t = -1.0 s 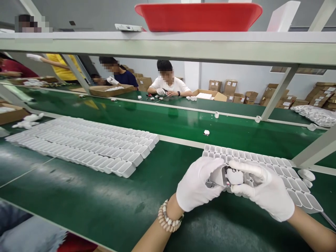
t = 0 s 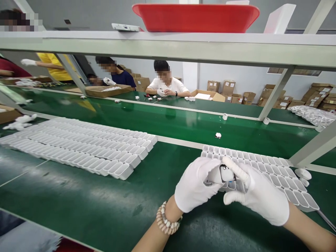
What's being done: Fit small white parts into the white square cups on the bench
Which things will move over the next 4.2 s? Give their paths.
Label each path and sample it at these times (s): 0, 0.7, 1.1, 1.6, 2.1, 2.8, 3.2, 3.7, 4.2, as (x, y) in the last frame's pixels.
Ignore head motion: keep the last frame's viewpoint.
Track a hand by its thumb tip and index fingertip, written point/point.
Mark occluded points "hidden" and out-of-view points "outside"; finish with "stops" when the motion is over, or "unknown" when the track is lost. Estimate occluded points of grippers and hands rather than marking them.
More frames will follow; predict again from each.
white square cup: (216, 175) (226, 183) (231, 151) hidden hidden (306, 156) stops
white square cup: hidden hidden (194, 177) (193, 174) (191, 156) (219, 175) (219, 177) (218, 179) (217, 180)
small white part with black circuit board: (218, 135) (218, 135) (218, 135) (218, 135) (254, 142) (245, 182) (241, 180) (239, 184) (233, 182)
left hand: (220, 179)/(222, 162) (226, 189)/(226, 167) (203, 179)/(204, 162) (192, 183)/(192, 175) (196, 162)/(191, 159) (225, 182)/(227, 165) (227, 184)/(226, 167) stops
right hand: (223, 196)/(223, 157) (226, 187)/(214, 180) (227, 152)/(229, 147) (245, 131)/(245, 127) (247, 131)/(247, 128) (233, 190)/(230, 165) (230, 189)/(227, 169) (231, 195)/(228, 188) (223, 193)/(224, 186)

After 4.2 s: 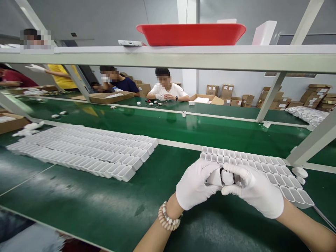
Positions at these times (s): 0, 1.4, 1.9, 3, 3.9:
white square cup: (214, 178) (240, 199) (231, 193) hidden (304, 157)
left hand: (220, 181)/(221, 167) (224, 189)/(228, 177) (220, 185)/(219, 190) (194, 161)/(192, 156) (202, 162)/(201, 158)
right hand: (219, 189)/(220, 184) (223, 194)/(220, 192) (219, 196)/(216, 197) unknown

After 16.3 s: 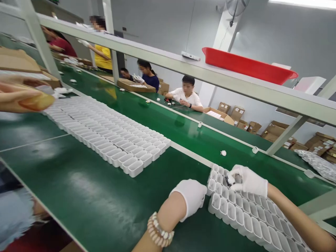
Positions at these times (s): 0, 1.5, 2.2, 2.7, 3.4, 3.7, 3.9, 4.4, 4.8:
white square cup: hidden (237, 210) (239, 213) (242, 215) (246, 215) (252, 226) (254, 232) (250, 212) (252, 218)
small white part with black circuit board: (224, 153) (280, 226) (280, 228) (272, 224) (268, 224) (264, 220) (261, 218) (255, 212) (256, 218)
left hand: (199, 205)/(201, 208) (246, 217)/(263, 203) (249, 223)/(259, 204) (251, 224)/(260, 205) (258, 225)/(258, 204) (249, 222)/(258, 210) (252, 234)/(257, 217) (251, 223)/(252, 202) (239, 213)/(252, 215)

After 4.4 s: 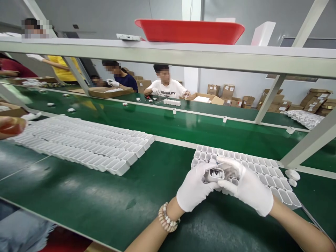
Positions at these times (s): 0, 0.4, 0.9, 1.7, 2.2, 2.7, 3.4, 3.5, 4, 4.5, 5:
white square cup: (215, 174) (218, 178) (216, 179) (230, 164) (237, 164) (245, 164) stops
small white part with black circuit board: (213, 162) (213, 162) (213, 162) (213, 162) (213, 162) (212, 162) (222, 207) (220, 209) (216, 219) (218, 219) (208, 220)
white square cup: (194, 164) (194, 164) (194, 164) (194, 164) (194, 165) (188, 167) (192, 222) (197, 226) (197, 231) (198, 229) (198, 227)
left hand: (220, 183)/(219, 166) (210, 178)/(220, 176) (211, 179)/(221, 174) (202, 167)/(201, 154) (191, 171)/(192, 170) (193, 170)/(188, 172) (199, 225)/(197, 205) (201, 228)/(203, 208) (207, 230)/(198, 201) (208, 229)/(200, 201) (206, 228)/(198, 203)
right hand: (220, 179)/(217, 160) (223, 176)/(216, 160) (222, 179)/(214, 160) (224, 161)/(222, 151) (229, 141)/(231, 138) (211, 147)/(210, 144) (223, 216)/(215, 196) (222, 219)/(213, 199) (220, 225)/(208, 206) (220, 225)/(211, 214) (210, 233)/(206, 203)

